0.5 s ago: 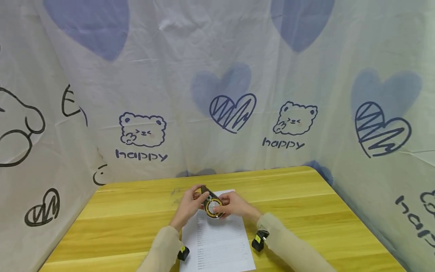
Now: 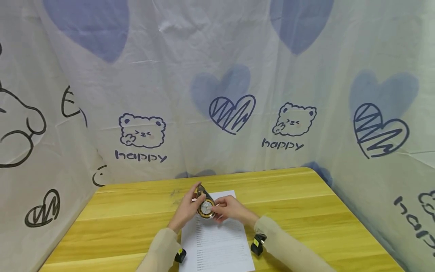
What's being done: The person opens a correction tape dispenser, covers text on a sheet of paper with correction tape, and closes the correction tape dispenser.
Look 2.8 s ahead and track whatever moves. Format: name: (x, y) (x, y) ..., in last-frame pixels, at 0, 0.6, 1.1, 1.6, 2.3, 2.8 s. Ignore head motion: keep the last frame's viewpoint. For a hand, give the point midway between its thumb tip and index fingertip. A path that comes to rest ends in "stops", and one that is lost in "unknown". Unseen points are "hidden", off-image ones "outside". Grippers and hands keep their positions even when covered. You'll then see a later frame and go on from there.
correction tape dispenser: (205, 202) (184, 204) (172, 209) (158, 212) (145, 215) (143, 216)
left hand: (202, 185) (194, 190) (179, 195) (164, 199) (154, 202) (152, 204)
right hand: (209, 206) (216, 205) (223, 201) (229, 201) (234, 198) (238, 195)

